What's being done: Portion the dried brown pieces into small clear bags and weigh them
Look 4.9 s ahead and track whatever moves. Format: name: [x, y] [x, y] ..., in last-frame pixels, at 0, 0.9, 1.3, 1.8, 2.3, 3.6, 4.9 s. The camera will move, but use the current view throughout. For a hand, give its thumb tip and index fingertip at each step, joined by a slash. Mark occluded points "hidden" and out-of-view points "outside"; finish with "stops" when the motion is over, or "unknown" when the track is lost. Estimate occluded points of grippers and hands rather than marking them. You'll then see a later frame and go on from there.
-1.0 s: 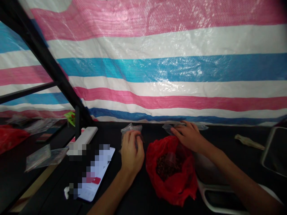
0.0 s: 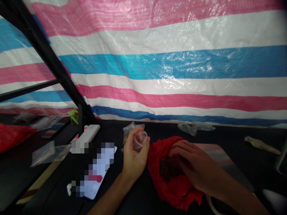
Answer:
small clear zip bag: [140, 141] [151, 149] [148, 150] [150, 149] [150, 149] [159, 159] [160, 159]
small clear plastic scoop cup: [174, 161] [172, 147] [176, 164] [180, 160] [174, 165] [166, 157] [178, 154]
red plastic bag of dried brown pieces: [172, 172] [172, 172] [172, 169] [172, 167] [171, 171] [174, 174] [177, 161]
left hand: [149, 138]/[144, 131] [160, 151]/[153, 140] [151, 150]/[151, 147] [158, 145]/[157, 147] [161, 146]/[158, 145] [169, 162]/[166, 154] [171, 172]/[163, 160]
right hand: [176, 158]/[167, 158] [177, 149]/[171, 141] [179, 166]/[173, 163] [180, 161]/[170, 156] [176, 168]/[166, 162] [170, 161]/[160, 147] [178, 155]/[174, 150]

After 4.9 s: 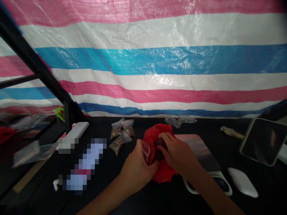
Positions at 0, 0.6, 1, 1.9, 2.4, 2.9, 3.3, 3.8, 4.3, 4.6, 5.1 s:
small clear zip bag: [146, 152] [132, 142] [132, 141] [139, 145] [143, 149] [139, 145] [136, 144] [135, 143] [134, 142] [135, 143] [133, 141]
small clear plastic scoop cup: [160, 145] [155, 149] [153, 146] [158, 137] [147, 146] [156, 141] [155, 149] [154, 148] [155, 147] [153, 146] [153, 145]
red plastic bag of dried brown pieces: [161, 152] [158, 151] [156, 148] [155, 151] [155, 151] [155, 151] [153, 148] [155, 146] stops
left hand: [155, 162]/[148, 152] [145, 141]/[139, 137] [143, 135]/[140, 138] [148, 147]/[144, 142] [150, 148]/[148, 147] [144, 145]/[140, 142] [144, 153]/[139, 143] [140, 149]/[138, 143] [141, 149]/[139, 142] [139, 147]/[139, 142] [143, 141]/[139, 139]
right hand: [163, 147]/[159, 142] [160, 152]/[154, 146] [155, 149]/[152, 144] [161, 141]/[157, 132] [156, 152]/[143, 147] [161, 144]/[153, 138] [160, 150]/[152, 146] [158, 151]/[151, 145] stops

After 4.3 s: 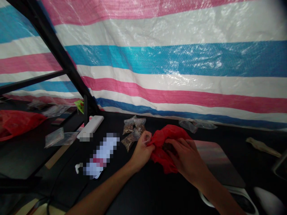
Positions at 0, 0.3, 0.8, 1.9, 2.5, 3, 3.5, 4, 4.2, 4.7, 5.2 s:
small clear zip bag: [147, 140] [148, 141] [146, 139] [153, 146] [155, 147] [153, 146] [145, 139] [145, 141] [146, 143] [150, 143] [157, 150]
small clear plastic scoop cup: [168, 148] [166, 146] [166, 145] [169, 140] [173, 140] [169, 143] [168, 146] [166, 147] [168, 147] [166, 143] [164, 146]
red plastic bag of dried brown pieces: [170, 148] [169, 147] [169, 146] [169, 147] [169, 147] [170, 144] [169, 142] [169, 143] [171, 145] stops
left hand: [154, 148]/[152, 141] [152, 146]/[152, 141] [157, 140]/[152, 138] [158, 145]/[158, 143] [157, 155]/[155, 147] [160, 148]/[151, 142] [152, 146]/[148, 138] [154, 143]/[147, 138] [155, 144]/[149, 139] [152, 142]/[153, 140] [166, 152]/[162, 146]
right hand: [170, 150]/[164, 144] [169, 151]/[164, 145] [169, 151]/[165, 144] [173, 146]/[169, 139] [176, 144]/[170, 138] [172, 146]/[167, 140] [174, 150]/[168, 143] [171, 151]/[165, 144] [169, 152]/[166, 144] [171, 147]/[167, 138] [172, 151]/[163, 141]

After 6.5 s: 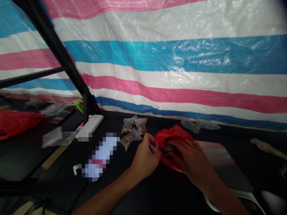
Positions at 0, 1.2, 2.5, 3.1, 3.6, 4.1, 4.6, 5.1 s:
small clear zip bag: [153, 145] [155, 147] [158, 153] [153, 147] [148, 142] [158, 151] [158, 149] [164, 150]
small clear plastic scoop cup: [169, 148] [169, 141] [173, 147] [168, 150] [166, 146] [164, 150] [170, 146] hidden
red plastic bag of dried brown pieces: [174, 147] [170, 144] [170, 144] [170, 148] [167, 144] [169, 147] stops
left hand: [159, 150]/[156, 145] [160, 147]/[158, 143] [162, 153]/[158, 148] [158, 157]/[156, 145] [155, 147]/[152, 141] [164, 153]/[162, 144] [160, 152]/[159, 137] [171, 157]/[162, 139]
right hand: [171, 151]/[167, 144] [175, 148]/[172, 137] [179, 147]/[170, 141] [170, 153]/[166, 144] [170, 151]/[167, 143] [172, 155]/[162, 145] [173, 148]/[168, 134] [179, 153]/[174, 154]

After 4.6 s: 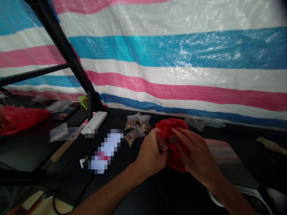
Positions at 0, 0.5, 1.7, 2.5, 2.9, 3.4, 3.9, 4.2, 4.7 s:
small clear zip bag: [161, 144] [168, 145] [168, 143] [185, 143] [212, 145] [229, 157] [219, 150] [217, 149] [214, 151]
red plastic bag of dried brown pieces: [173, 143] [173, 143] [173, 143] [173, 143] [173, 144] [167, 141] stops
left hand: [163, 148]/[162, 133] [175, 153]/[166, 134] [171, 151]/[167, 135] [173, 156]/[173, 136] [158, 138]/[154, 127] [156, 130]/[151, 128] [152, 136]/[153, 129] [153, 138]/[156, 132] [153, 138]/[156, 130]
right hand: [176, 143]/[172, 130] [183, 148]/[178, 149] [178, 149]/[176, 145] [190, 136]/[186, 127] [206, 142]/[200, 134] [182, 159]/[177, 148] [214, 149]/[216, 134] [211, 154]/[209, 137] [211, 155]/[207, 140]

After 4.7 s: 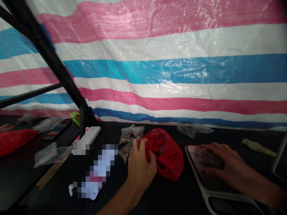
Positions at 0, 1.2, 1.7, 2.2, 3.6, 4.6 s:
small clear zip bag: [208, 159] [174, 171] [175, 173] [187, 163] [208, 159] [170, 150]
red plastic bag of dried brown pieces: [164, 153] [169, 157] [169, 158] [168, 159] [169, 156] [168, 154]
left hand: [149, 151]/[150, 142] [155, 160]/[162, 156] [156, 159]/[163, 155] [156, 157]/[161, 159] [181, 195]/[184, 166] [152, 156]/[158, 148]
right hand: [206, 163]/[200, 148] [179, 169]/[164, 156] [178, 171]/[163, 155] [186, 164]/[177, 148] [204, 162]/[197, 140] [171, 152]/[162, 140]

